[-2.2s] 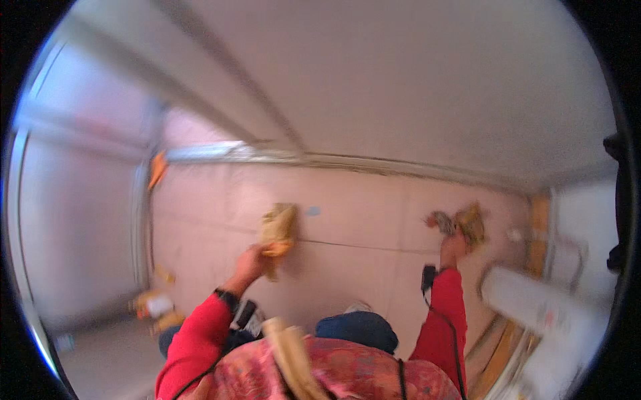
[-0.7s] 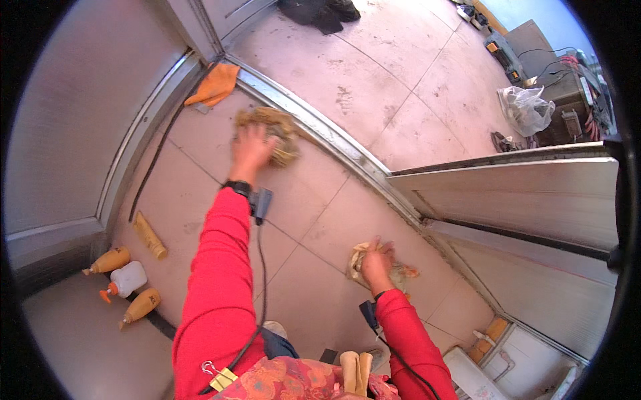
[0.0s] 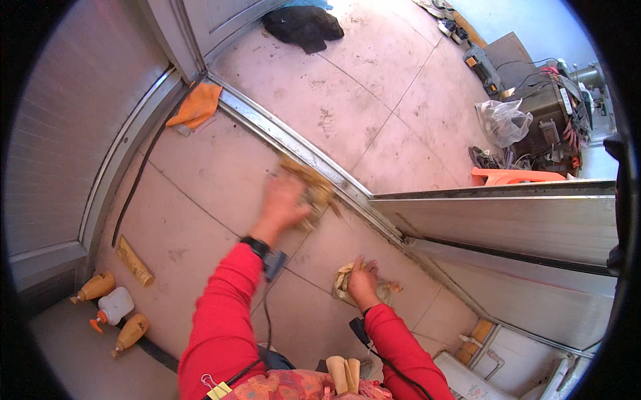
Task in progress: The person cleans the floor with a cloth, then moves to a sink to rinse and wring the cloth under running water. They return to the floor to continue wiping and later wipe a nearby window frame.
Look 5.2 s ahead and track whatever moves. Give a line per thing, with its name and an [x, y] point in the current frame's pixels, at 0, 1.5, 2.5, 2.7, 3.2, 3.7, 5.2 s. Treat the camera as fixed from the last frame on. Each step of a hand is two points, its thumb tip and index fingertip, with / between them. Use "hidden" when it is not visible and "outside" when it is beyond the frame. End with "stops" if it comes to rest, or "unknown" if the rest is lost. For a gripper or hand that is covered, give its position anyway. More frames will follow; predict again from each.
dirty brown rag: [309, 192] [182, 283] [242, 284] [242, 286] [242, 286] [242, 286] [148, 256]
pale yellow and orange cloth: [356, 283] [350, 296] [335, 300] [335, 301] [333, 299] [330, 298] [235, 283]
yellow squeeze tube: [133, 261] [133, 261] [133, 261] [133, 261] [141, 282] [148, 347] [145, 350]
left hand: [306, 208]/[301, 185] [192, 292]/[171, 280] [257, 294]/[241, 273] [160, 255]/[143, 250] [176, 270]/[166, 265] [166, 327]/[156, 328] [182, 268]/[160, 244]
right hand: [355, 273]/[362, 257] [360, 294]/[354, 287] [345, 308]/[341, 301] [343, 305]/[339, 299] [344, 307]/[339, 300] [340, 307]/[336, 299] [243, 306]/[239, 293]

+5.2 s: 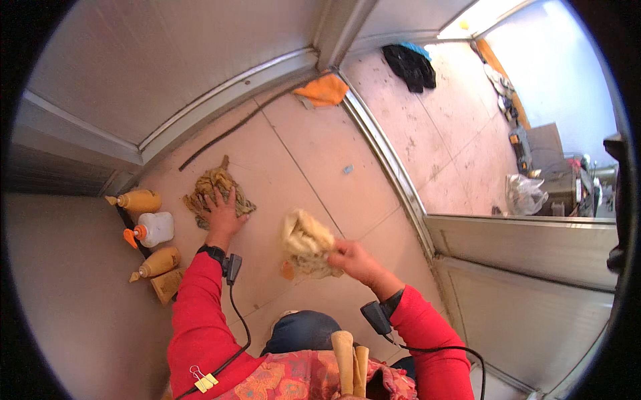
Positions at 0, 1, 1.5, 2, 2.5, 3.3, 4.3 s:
dirty brown rag: [217, 194] [237, 224] [248, 240] [253, 245] stops
orange scrub mitt with grey cuff: [322, 91] [322, 91] [305, 102] [244, 112] [144, 172] hidden hidden
left hand: [245, 218]/[231, 188] [274, 250]/[261, 221] [274, 247]/[259, 238] [252, 199]/[242, 189] [131, 196]/[115, 192] unknown
right hand: [328, 261]/[321, 251] [335, 134]/[333, 122] [305, 93]/[301, 91] [259, 74]/[247, 67] [152, 142]/[139, 146] [156, 190]/[150, 190] [288, 278]/[272, 278]

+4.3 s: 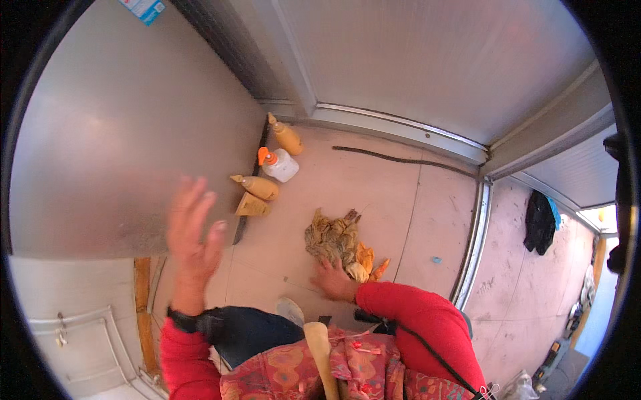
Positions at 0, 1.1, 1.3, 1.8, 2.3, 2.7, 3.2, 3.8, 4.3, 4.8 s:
dirty brown rag: [333, 237] [349, 142] [395, 153] [446, 151] [446, 151] [446, 151] [446, 151] [465, 181] [470, 235] [421, 187]
pale yellow and orange cloth: [365, 264] [370, 174] [408, 188] [366, 226] [355, 247] [360, 246] [346, 255] [369, 237] [382, 243] [353, 242]
long dark rubber strip: [406, 160] [406, 160] [406, 160] [406, 160] [472, 193] [431, 126] [400, 119] stops
left hand: [193, 228]/[188, 200] [258, 276]/[257, 265] [282, 267]/[281, 257] [343, 240]/[340, 231] [327, 260]/[328, 255] [333, 260]/[333, 256] [323, 274]/[322, 268] [340, 255]/[338, 250] [351, 249]/[351, 242] [323, 256]/[321, 249]
right hand: [326, 286]/[317, 274] [372, 171]/[364, 162] [414, 188]/[408, 178] [350, 233]/[339, 215] [471, 194]/[469, 189] [408, 129]/[402, 115] [367, 131]/[364, 115] [449, 198]/[455, 189] [454, 247]/[458, 242] [384, 211]/[383, 198]

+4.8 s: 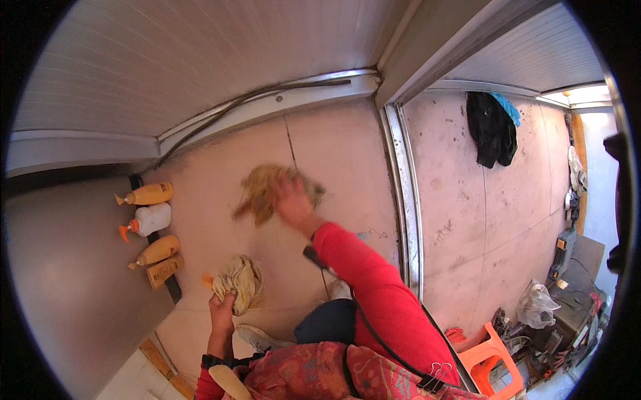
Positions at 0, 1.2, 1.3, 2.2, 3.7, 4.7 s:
dirty brown rag: [272, 192] [460, 225] [438, 207] [388, 296] [323, 255] [392, 285]
pale yellow and orange cloth: [237, 282] [267, 225] [264, 226] [257, 262] [259, 279] [246, 301]
left hand: [234, 291]/[231, 283] [268, 245]/[270, 223] [268, 245]/[268, 222] [254, 279]/[253, 268] [246, 289]/[245, 278] [234, 311]/[236, 293]
right hand: [279, 205]/[272, 192] [463, 228]/[472, 209] [445, 208]/[455, 186] [401, 296]/[402, 287] [329, 268]/[323, 249] [400, 292]/[388, 275]

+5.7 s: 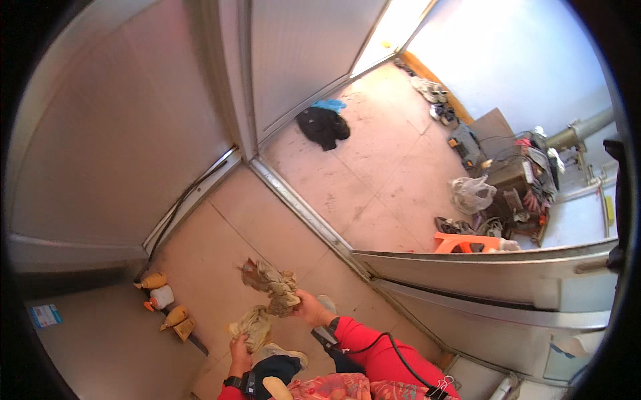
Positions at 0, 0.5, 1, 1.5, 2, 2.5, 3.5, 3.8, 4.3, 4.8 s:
dirty brown rag: [273, 286] [369, 317] [435, 364] outside hidden outside outside outside outside outside
pale yellow and orange cloth: [252, 327] [222, 356] [207, 329] [269, 326] [434, 377] hidden hidden hidden hidden hidden
left hand: [245, 337]/[244, 331] [217, 372]/[213, 368] [196, 338]/[194, 332] [316, 349]/[314, 338] [430, 378]/[429, 370] unknown
right hand: [292, 292]/[283, 292] [385, 330]/[379, 332] [445, 376]/[437, 376] outside unknown

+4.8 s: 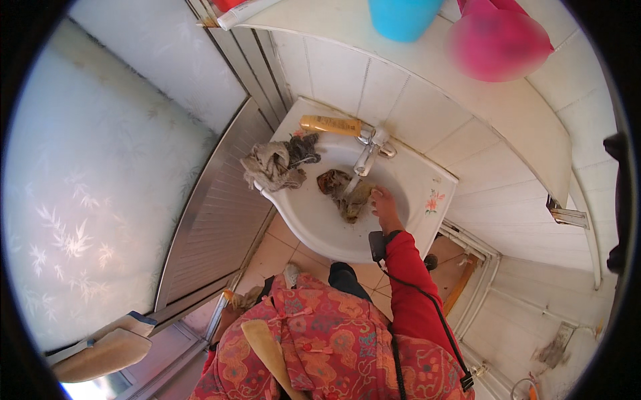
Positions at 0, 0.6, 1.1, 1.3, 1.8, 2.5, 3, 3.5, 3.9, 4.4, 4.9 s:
pale yellow and orange cloth: hidden hidden hidden hidden hidden [246, 202] [260, 166] stops
right hand: [372, 190]/[376, 186] [357, 191]/[355, 199] [350, 203]/[354, 199] [359, 191]/[354, 197] [360, 196]/[356, 195] [355, 204]/[356, 202] [336, 219]/[339, 198] [368, 194]/[363, 197] [341, 215]/[348, 199] [346, 181]/[344, 179] [346, 202]/[347, 194]

